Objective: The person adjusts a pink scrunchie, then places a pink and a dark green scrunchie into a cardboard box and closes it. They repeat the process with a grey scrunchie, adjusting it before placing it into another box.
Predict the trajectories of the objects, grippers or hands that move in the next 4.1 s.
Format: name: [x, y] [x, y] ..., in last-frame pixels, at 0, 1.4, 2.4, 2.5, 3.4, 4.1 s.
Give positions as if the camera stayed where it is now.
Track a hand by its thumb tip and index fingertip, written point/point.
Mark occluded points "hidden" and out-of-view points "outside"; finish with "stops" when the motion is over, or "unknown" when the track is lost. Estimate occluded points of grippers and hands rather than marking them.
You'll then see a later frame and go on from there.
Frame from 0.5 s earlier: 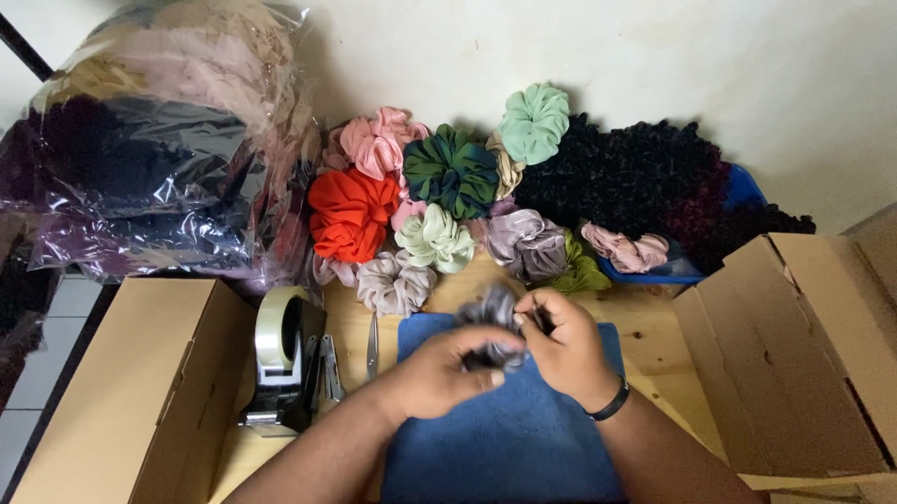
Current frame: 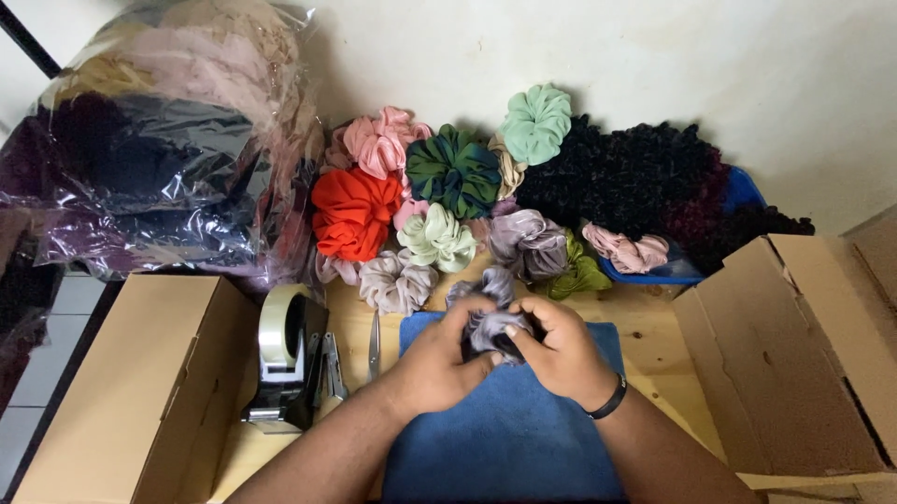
grey satin scrunchie: [489, 319] [482, 324] [478, 311] [486, 317] [484, 326] [493, 364]
left hand: [495, 360]/[496, 314] [490, 338]/[485, 322] [492, 343]/[496, 328] [497, 350]/[494, 345] [484, 342]/[483, 305] [477, 366]/[493, 341]
right hand: [507, 326]/[504, 318] [536, 314]/[511, 306] [535, 308]/[519, 292] [535, 306]/[517, 283] [522, 322]/[499, 304] [504, 344]/[493, 329]

